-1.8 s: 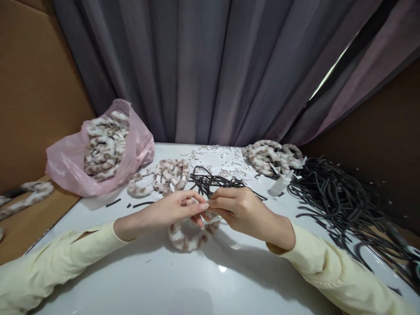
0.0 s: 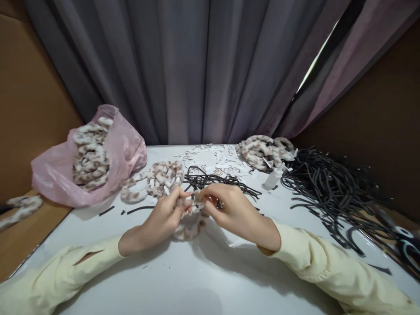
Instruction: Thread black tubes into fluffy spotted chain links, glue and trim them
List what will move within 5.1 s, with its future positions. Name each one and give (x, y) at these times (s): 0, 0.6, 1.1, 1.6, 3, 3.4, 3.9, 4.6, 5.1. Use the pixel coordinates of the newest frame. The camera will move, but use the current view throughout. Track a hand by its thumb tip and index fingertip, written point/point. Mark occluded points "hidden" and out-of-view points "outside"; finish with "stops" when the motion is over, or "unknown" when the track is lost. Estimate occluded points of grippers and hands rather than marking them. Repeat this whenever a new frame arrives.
fluffy spotted loop: (191, 222) (184, 216) (187, 209) (190, 200) (210, 224) (201, 219) (184, 213) (189, 198) (202, 226)
thin black tube: (199, 200) (191, 194) (193, 197) (191, 194) (205, 217) (199, 203) (190, 196) (193, 202) (208, 220)
left hand: (189, 201)/(190, 205) (186, 191)/(181, 197) (190, 194)/(188, 193) (178, 202)/(188, 195) (192, 231)/(214, 232) (190, 217)/(200, 220) (189, 187)/(183, 196) (181, 203)/(190, 208) (185, 224)/(201, 229)
right hand: (209, 201)/(200, 204) (197, 224)/(187, 199) (190, 206)/(196, 217) (198, 214)/(197, 220) (215, 219)/(201, 221) (213, 205)/(199, 204) (193, 213)/(181, 200) (204, 212)/(213, 224) (223, 209)/(216, 221)

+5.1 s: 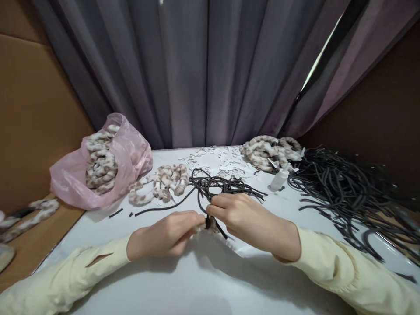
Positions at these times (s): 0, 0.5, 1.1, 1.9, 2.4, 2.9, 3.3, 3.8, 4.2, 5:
fluffy spotted loop: (206, 227) (210, 230) (188, 215) (197, 204) (194, 223) (191, 231) (190, 229) (191, 231) (191, 227) (194, 209)
thin black tube: (211, 222) (208, 228) (194, 198) (200, 207) (206, 212) (206, 209) (201, 202) (199, 202) (199, 203) (197, 197)
left hand: (189, 226)/(205, 231) (190, 228)/(208, 227) (190, 190)/(186, 197) (187, 208)/(198, 205) (198, 215)/(204, 212) (200, 212)/(204, 208) (198, 198)/(197, 199) (198, 197)/(193, 201) (196, 195)/(193, 200) (197, 191)/(193, 195)
right hand: (226, 211)/(220, 223) (210, 213)/(202, 218) (199, 216)/(188, 195) (217, 218)/(216, 228) (221, 210)/(212, 215) (213, 202)/(208, 211) (202, 198)/(196, 195) (198, 203)/(193, 197) (200, 201)/(195, 192) (195, 202)/(193, 206)

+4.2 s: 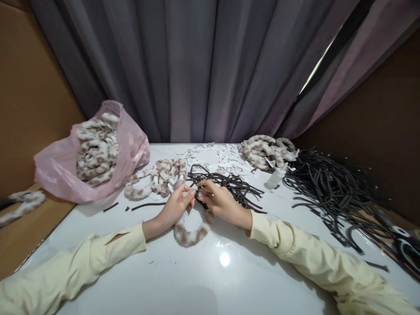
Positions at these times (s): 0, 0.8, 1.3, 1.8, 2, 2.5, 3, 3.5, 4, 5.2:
fluffy spotted loop: (192, 222) (195, 204) (196, 207) (200, 202) (199, 198) (200, 199) (194, 217) (197, 227) (197, 222) (199, 220)
thin black tube: (200, 199) (198, 192) (198, 192) (202, 195) (201, 195) (199, 199) (199, 198) (202, 208) (203, 206) (200, 200)
left hand: (198, 190)/(194, 195) (200, 187)/(194, 191) (199, 187)/(193, 194) (201, 193)/(199, 194) (190, 196)/(196, 194) (189, 199)/(196, 198) (202, 195)/(197, 198) (203, 204)/(198, 209) (196, 207)/(203, 207) (189, 201)/(195, 201)
right hand: (201, 196)/(196, 187) (196, 197)/(194, 202) (199, 194)/(203, 208) (193, 200)/(194, 210) (192, 201)/(194, 216) (202, 209)/(203, 219) (212, 199)/(205, 204) (209, 201)/(202, 209) (205, 200)/(198, 206) (201, 202)/(196, 200)

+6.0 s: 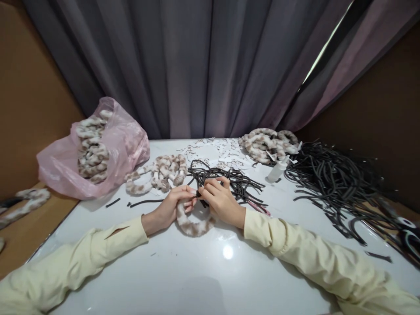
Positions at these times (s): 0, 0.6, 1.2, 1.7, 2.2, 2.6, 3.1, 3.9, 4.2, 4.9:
fluffy spotted loop: (195, 217) (196, 215) (195, 210) (192, 207) (193, 207) (194, 209) (196, 219) (202, 221) (206, 226) (206, 222)
thin black tube: (199, 194) (200, 194) (198, 193) (196, 191) (198, 191) (199, 194) (202, 200) (204, 200) (206, 208) (204, 205)
left hand: (196, 197)/(193, 198) (199, 196)/(194, 198) (197, 198)/(194, 199) (194, 190)/(192, 196) (195, 193)/(191, 192) (195, 198)/(191, 199) (196, 203)/(191, 205) (196, 198)/(201, 203) (198, 210)/(202, 217) (199, 208)/(203, 206)
right hand: (206, 193)/(199, 194) (204, 194)/(198, 193) (202, 193)/(197, 191) (200, 197)/(204, 199) (204, 200)/(201, 202) (207, 195)/(201, 199) (204, 193)/(204, 195) (201, 191)/(203, 194) (199, 199)/(203, 200) (206, 197)/(202, 198)

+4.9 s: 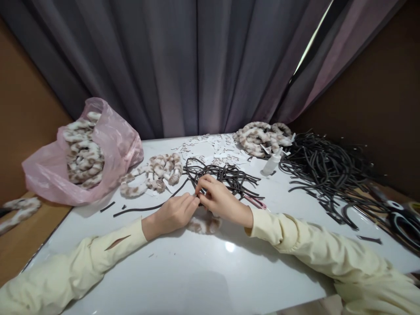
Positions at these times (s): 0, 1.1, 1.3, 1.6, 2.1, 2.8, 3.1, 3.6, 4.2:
fluffy spotted loop: (203, 220) (199, 219) (197, 217) (196, 214) (195, 214) (198, 215) (197, 216) (196, 215) (192, 211)
thin black tube: (200, 202) (196, 200) (196, 196) (196, 194) (197, 193) (199, 192) (195, 194) (195, 191) (199, 186)
left hand: (195, 206)/(199, 204) (190, 201)/(196, 203) (192, 197)/(197, 197) (184, 196)/(197, 196) (190, 189)/(191, 196) (194, 189)/(192, 197) (197, 190)/(191, 194) (195, 187)/(192, 195) (196, 182)/(193, 193)
right hand: (202, 195)/(198, 196) (194, 205)/(195, 203) (196, 199)/(195, 199) (198, 199)/(196, 196) (199, 195)/(194, 192) (203, 194)/(195, 193) (201, 196)/(193, 194) (197, 196)/(197, 191) (206, 192)/(195, 176)

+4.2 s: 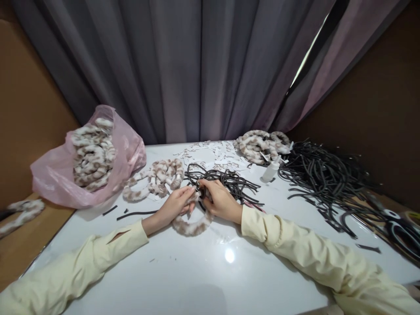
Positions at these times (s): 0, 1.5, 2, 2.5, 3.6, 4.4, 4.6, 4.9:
fluffy spotted loop: (192, 216) (193, 215) (194, 217) (194, 212) (186, 194) (189, 205) stops
thin black tube: hidden hidden (228, 213) (236, 219) (219, 179) (225, 201) stops
left hand: (197, 187)/(194, 198) (195, 191)/(193, 193) (192, 195)/(198, 195) (200, 197)/(197, 199) (205, 182)/(200, 192) (207, 184)/(208, 195) (208, 187)/(209, 196) (205, 194)/(209, 190)
right hand: (207, 197)/(196, 182) (205, 197)/(199, 198) (217, 173)/(210, 169) (245, 204)/(243, 197) (220, 171)/(212, 180) (215, 189)/(207, 196) (215, 188)/(209, 194) (214, 185)/(208, 191)

